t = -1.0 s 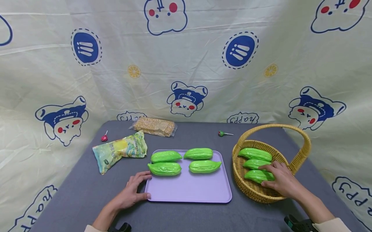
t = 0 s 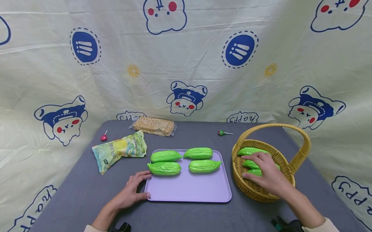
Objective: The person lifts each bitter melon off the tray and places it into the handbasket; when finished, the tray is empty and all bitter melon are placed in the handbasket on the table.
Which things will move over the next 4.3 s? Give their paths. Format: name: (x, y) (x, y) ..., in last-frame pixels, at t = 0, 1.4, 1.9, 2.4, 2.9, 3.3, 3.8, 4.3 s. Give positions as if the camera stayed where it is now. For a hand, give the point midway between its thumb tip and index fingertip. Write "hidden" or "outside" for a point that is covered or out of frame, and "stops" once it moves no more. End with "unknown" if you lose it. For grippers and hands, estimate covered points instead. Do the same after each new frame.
green bitter melon: (164, 168) (164, 168) (164, 168) (164, 168) (164, 169) (164, 169) (165, 167) (174, 166)
right hand: (247, 166) (190, 171) (180, 168) (174, 167) (172, 167) (173, 167) (175, 166) (184, 165)

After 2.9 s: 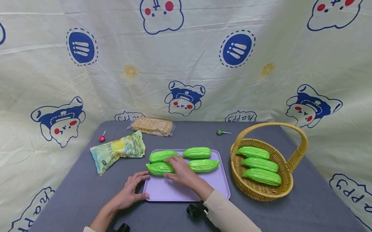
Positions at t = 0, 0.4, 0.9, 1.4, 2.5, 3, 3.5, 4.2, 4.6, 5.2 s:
green bitter melon: (163, 169) (163, 169) (164, 167) (172, 166) (212, 169) (236, 169) (255, 173) (259, 180) (257, 181) (255, 183)
right hand: (171, 167) (171, 167) (173, 166) (182, 165) (222, 168) (244, 168) (262, 173) (268, 178) (266, 181) (264, 181)

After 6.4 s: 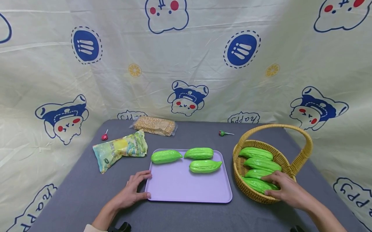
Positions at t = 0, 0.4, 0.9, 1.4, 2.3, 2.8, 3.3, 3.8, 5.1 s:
green bitter melon: (205, 166) (205, 166) (205, 166) (205, 166) (205, 166) (205, 166) (205, 166) (202, 167) (215, 167)
right hand: (266, 184) (265, 182) (256, 175) (238, 171) (213, 165) (211, 163) (210, 163) (211, 167) (224, 169)

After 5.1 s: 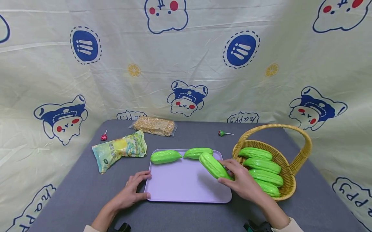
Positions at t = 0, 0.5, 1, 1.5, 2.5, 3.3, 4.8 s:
green bitter melon: (214, 167) (238, 168) (253, 169) (253, 165) (247, 160) (243, 162) (243, 163)
right hand: (223, 169) (246, 171) (261, 172) (260, 166) (253, 159) (248, 161) (248, 162)

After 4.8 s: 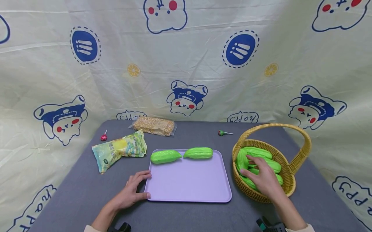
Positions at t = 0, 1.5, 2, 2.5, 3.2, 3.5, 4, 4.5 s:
right hand: (248, 161) (210, 154) (208, 151) (206, 150) (207, 151) (208, 153) (209, 150) (210, 148)

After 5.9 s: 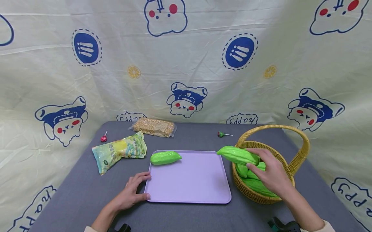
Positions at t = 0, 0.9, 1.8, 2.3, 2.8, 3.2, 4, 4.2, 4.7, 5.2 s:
green bitter melon: (239, 156) (262, 154) stops
right hand: (252, 157) (275, 154) (273, 150) (274, 151) (274, 151) (273, 151) (268, 150) (264, 151) (244, 159) (220, 162)

